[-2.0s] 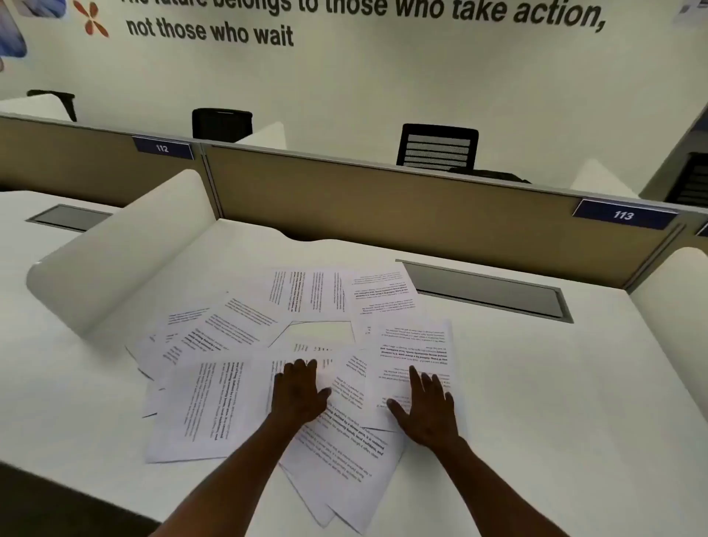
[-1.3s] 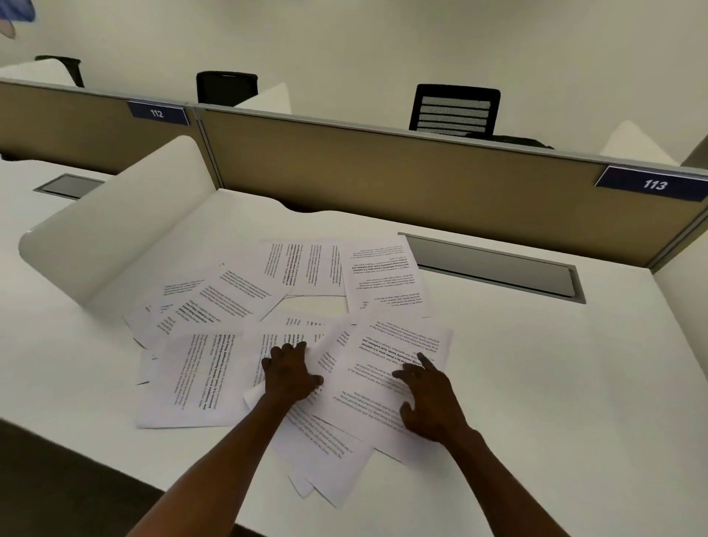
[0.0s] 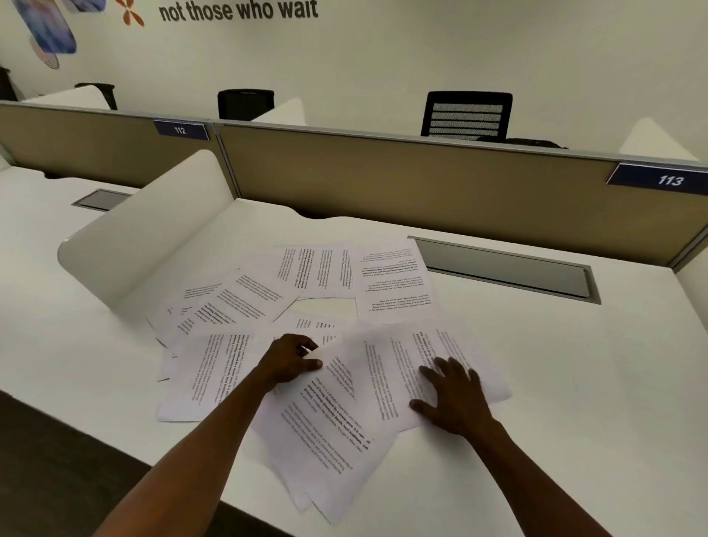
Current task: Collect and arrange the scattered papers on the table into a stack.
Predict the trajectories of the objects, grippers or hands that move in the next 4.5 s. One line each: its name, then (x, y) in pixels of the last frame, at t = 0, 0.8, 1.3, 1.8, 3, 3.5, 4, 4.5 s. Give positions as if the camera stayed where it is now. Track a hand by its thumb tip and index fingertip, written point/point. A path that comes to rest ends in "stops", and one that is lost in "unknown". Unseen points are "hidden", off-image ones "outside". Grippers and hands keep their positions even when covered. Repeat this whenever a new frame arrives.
stack of printed papers: (426, 371) (391, 400) (358, 398) (401, 360) (467, 356) (511, 372) (461, 381) (450, 370)
printed paper sheet: (394, 280) (394, 280) (394, 280) (394, 280) (391, 286) (406, 343) (413, 332) hidden
left hand: (323, 364)/(314, 351) (329, 373)/(318, 366) (345, 377)/(332, 350) (369, 337)/(369, 323) (385, 328)/(382, 331) (417, 350)/(418, 330) (403, 357)/(392, 297) (410, 315)/(387, 307)
right hand: (413, 400)/(424, 363) (375, 414)/(399, 386) (381, 393)/(405, 366) (431, 357)/(437, 341) (493, 368)/(498, 357) (533, 395)/(539, 379) (492, 392)/(503, 381) (468, 386)/(486, 377)

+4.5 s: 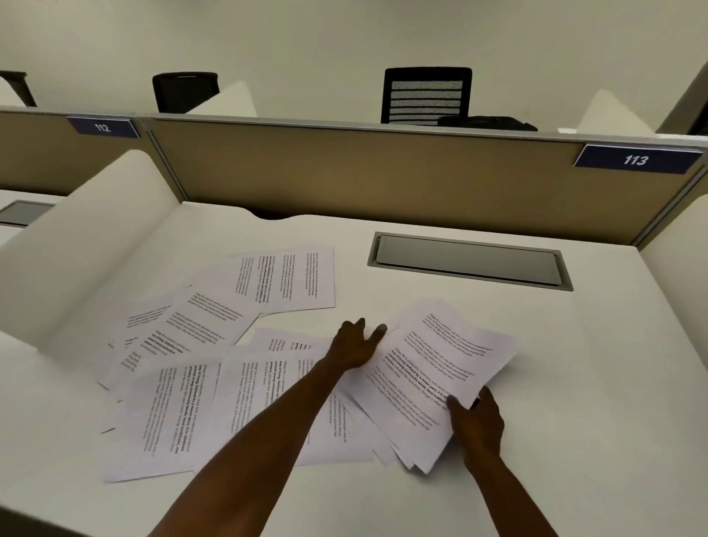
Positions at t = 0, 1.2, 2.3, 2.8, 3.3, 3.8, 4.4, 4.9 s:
stack of printed papers: (429, 382) (404, 419) (312, 418) (368, 426) (329, 407) (327, 390) (315, 420) (335, 402)
printed paper sheet: (271, 396) (271, 396) (275, 337) (268, 369) hidden hidden hidden hidden
printed paper sheet: (166, 415) (166, 415) (166, 415) (166, 415) (166, 415) (166, 415) (166, 415) (185, 410)
left hand: (383, 327)/(358, 317) (335, 355)/(342, 344) (278, 342)/(279, 325) (276, 346)/(263, 336) (288, 381)/(292, 343) (266, 370)/(277, 338) (260, 380)/(260, 344) (244, 374)/(240, 330)
right hand: (449, 400)/(467, 385) (429, 413)/(447, 389) (321, 449)/(340, 429) (370, 440)/(376, 422) (351, 414)/(367, 392) (350, 377)/(368, 362) (339, 383)/(356, 379) (360, 392)/(379, 364)

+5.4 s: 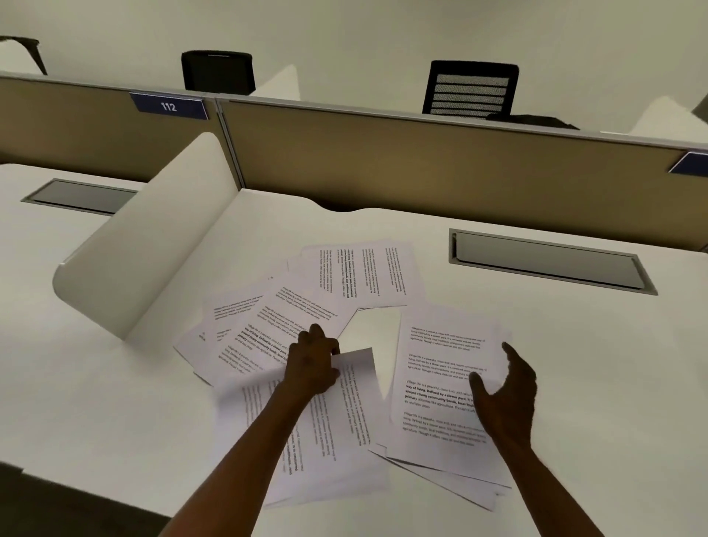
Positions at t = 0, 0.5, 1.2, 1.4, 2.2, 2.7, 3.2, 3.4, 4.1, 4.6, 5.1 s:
stack of printed papers: (451, 396) (451, 396) (451, 396) (451, 396) (451, 396) (451, 396) (441, 391) (435, 389) (396, 363) stops
printed paper sheet: (304, 423) (296, 452) (265, 374) (260, 353) (256, 335) (258, 342) (364, 343) hidden hidden hidden hidden
printed paper sheet: (232, 312) (232, 312) (232, 312) (232, 312) (232, 312) (232, 312) (232, 312) (232, 312) (261, 342) (250, 355) (247, 364)
left hand: (341, 370)/(334, 348) (337, 395)/(336, 358) (273, 328)/(272, 316) (268, 308)/(263, 301) (275, 333)/(249, 306) (274, 347)/(257, 334) (378, 351)/(371, 319) (402, 374)/(396, 342) (263, 336)/(237, 319) (241, 344)/(202, 318) (214, 345)/(204, 334)
right hand: (472, 378)/(505, 347) (352, 483)/(347, 417) (325, 382)/(349, 357) (316, 362)/(323, 347) (312, 340)/(331, 335) (324, 348)/(336, 322) (444, 357)/(474, 336) (465, 367)/(498, 343) (321, 353)/(339, 326) (275, 349)/(310, 335) (277, 372)/(301, 359)

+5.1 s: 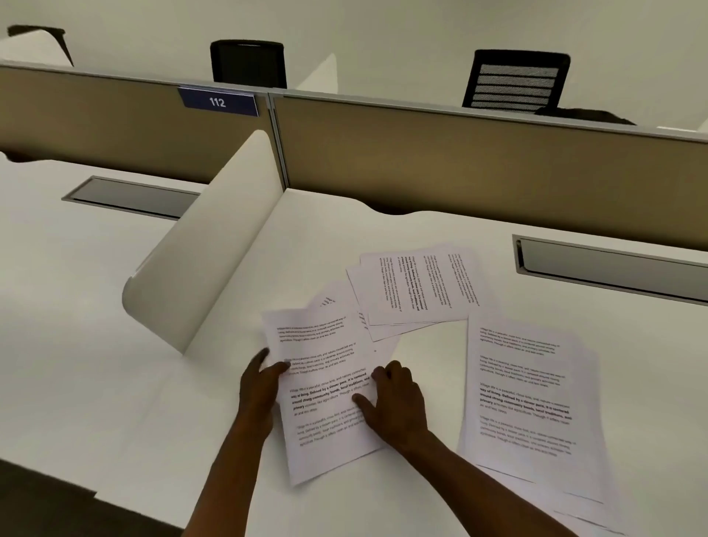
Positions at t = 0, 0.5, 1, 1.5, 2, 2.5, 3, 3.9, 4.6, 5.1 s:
stack of printed papers: (533, 404) (533, 404) (533, 404) (533, 404) (533, 404) (533, 404) (536, 408) (548, 412) stops
printed paper sheet: (330, 390) (330, 382) (325, 401) (329, 395) (334, 348) (453, 352) hidden hidden hidden hidden
printed paper sheet: (426, 283) (426, 283) (426, 283) (426, 283) (426, 283) (426, 283) (426, 283) (388, 299) (379, 344) (376, 349)
left hand: (287, 364)/(272, 351) (269, 376)/(278, 373) (290, 367)/(262, 345) (287, 365)/(279, 358) (291, 349)/(293, 330) (402, 351)/(397, 324) (490, 393)/(476, 347) (400, 382)/(388, 359) (357, 346)/(325, 325) (358, 331)/(349, 331)
right hand: (354, 395)/(374, 380) (357, 398)/(381, 388) (350, 404)/(369, 382) (356, 403)/(371, 368) (366, 366)/(367, 356) (484, 358)/(504, 338) (559, 416)/(588, 394) (407, 353)/(426, 340) (404, 377)/(418, 348) (413, 384)/(417, 352)

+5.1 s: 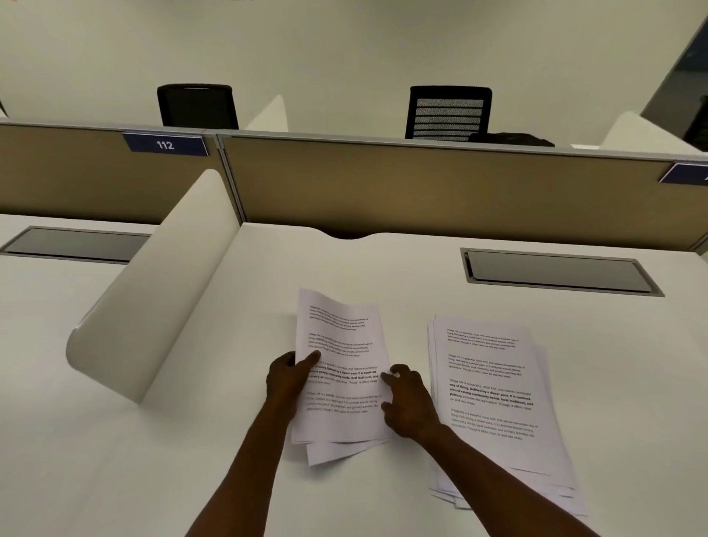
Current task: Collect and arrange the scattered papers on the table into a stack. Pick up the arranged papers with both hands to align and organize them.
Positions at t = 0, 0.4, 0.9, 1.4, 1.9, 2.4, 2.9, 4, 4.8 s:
stack of printed papers: (496, 404) (496, 404) (496, 404) (515, 421) (516, 418) (511, 415) (501, 394) (464, 350) (467, 375)
printed paper sheet: (341, 371) (353, 375) (438, 367) hidden hidden hidden hidden hidden hidden
left hand: (322, 355)/(313, 357) (338, 362)/(320, 334) (401, 370)/(390, 333) (473, 406)/(451, 370) (482, 393)/(432, 374) (492, 392)/(451, 365) (482, 378)/(473, 347) (410, 357)/(400, 334) (419, 367)/(398, 337)
right hand: (381, 401)/(383, 369) (376, 383)/(393, 362) (457, 375)/(458, 356) (554, 419)/(558, 398) (531, 410)/(576, 390) (527, 422)/(556, 390) (541, 378)/(532, 373) (490, 367)/(497, 345) (492, 374)/(497, 352)

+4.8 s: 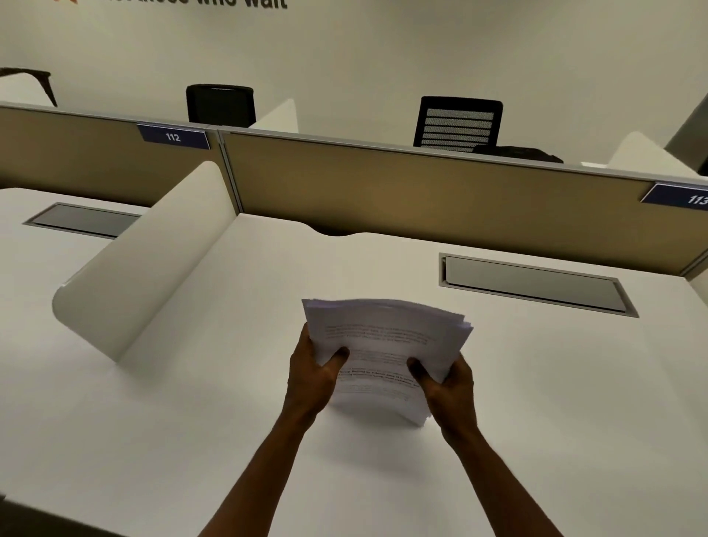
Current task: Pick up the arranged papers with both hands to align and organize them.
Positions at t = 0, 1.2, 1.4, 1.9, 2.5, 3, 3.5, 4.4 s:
stack of printed papers: (382, 357) (369, 355) (367, 351) (376, 372) (374, 369) (369, 357) (382, 334) (370, 347)
left hand: (346, 347)/(331, 319) (321, 319)/(316, 316) (307, 334)/(305, 318) (313, 367)/(312, 357) (310, 373)/(312, 359) (362, 340)/(357, 277) (342, 325)/(346, 321) (341, 357)/(336, 340)
right hand: (412, 360)/(422, 342) (443, 353)/(438, 332) (449, 372)/(436, 335) (418, 387)/(425, 370) (415, 389)/(427, 369) (420, 352)/(413, 343) (413, 355)/(420, 312) (402, 366)/(403, 350)

